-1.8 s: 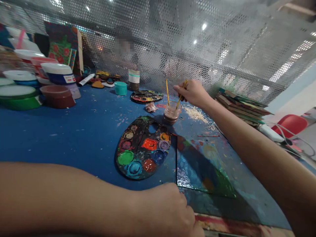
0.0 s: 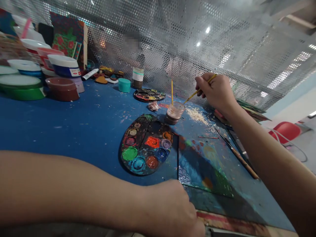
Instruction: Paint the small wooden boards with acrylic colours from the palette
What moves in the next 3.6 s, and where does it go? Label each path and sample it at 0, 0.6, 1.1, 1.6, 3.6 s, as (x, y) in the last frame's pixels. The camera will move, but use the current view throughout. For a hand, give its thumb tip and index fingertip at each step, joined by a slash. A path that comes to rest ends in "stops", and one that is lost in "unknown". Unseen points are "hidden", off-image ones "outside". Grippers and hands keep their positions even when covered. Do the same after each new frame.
long yellow paintbrush: (200, 90) (209, 91) (212, 95) (212, 98) (222, 132)
left hand: (182, 226)/(182, 229) (183, 226)/(184, 227) (183, 228)/(184, 227) (183, 226)/(184, 226) (172, 229)/(181, 225)
right hand: (195, 78)/(199, 90) (210, 82)/(212, 85) (218, 84)/(216, 84) (219, 90)/(216, 88) (229, 125)/(228, 131)

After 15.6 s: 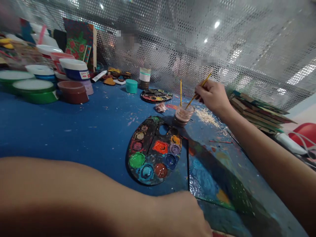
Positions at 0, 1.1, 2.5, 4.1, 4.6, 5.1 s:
long yellow paintbrush: (197, 93) (205, 94) (209, 97) (253, 130) (239, 133) (238, 133)
right hand: (196, 89)/(198, 95) (200, 94)/(200, 101) (205, 97)/(203, 104) (255, 117)/(257, 131) (249, 123)/(246, 131) (246, 125)/(242, 131)

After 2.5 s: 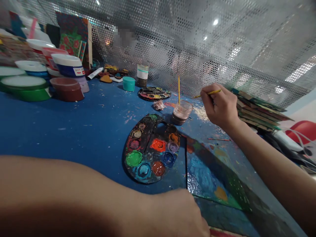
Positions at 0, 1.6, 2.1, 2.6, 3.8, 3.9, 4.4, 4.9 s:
long yellow paintbrush: (207, 94) (251, 127) (237, 131) (236, 130) (277, 123) (263, 124) (161, 132) outside
right hand: (203, 94)/(202, 101) (253, 114)/(255, 128) (247, 121)/(244, 129) (244, 122)/(240, 129) (263, 115)/(268, 119) (258, 115)/(254, 123) (142, 138)/(147, 148) outside

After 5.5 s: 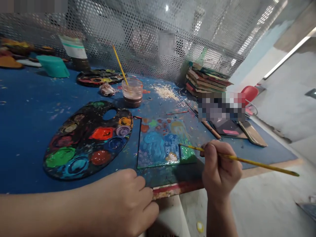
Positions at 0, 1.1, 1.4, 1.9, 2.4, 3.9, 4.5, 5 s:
long yellow paintbrush: (231, 157) (235, 201) (239, 203) (243, 207) (245, 208) (264, 204) (248, 173) (246, 174)
right hand: (206, 147)/(203, 154) (216, 180)/(207, 185) (212, 179)/(205, 186) (221, 185)/(211, 189) (224, 187)/(215, 189) (236, 181)/(235, 177) (229, 156)/(218, 156) (227, 157)/(216, 160)

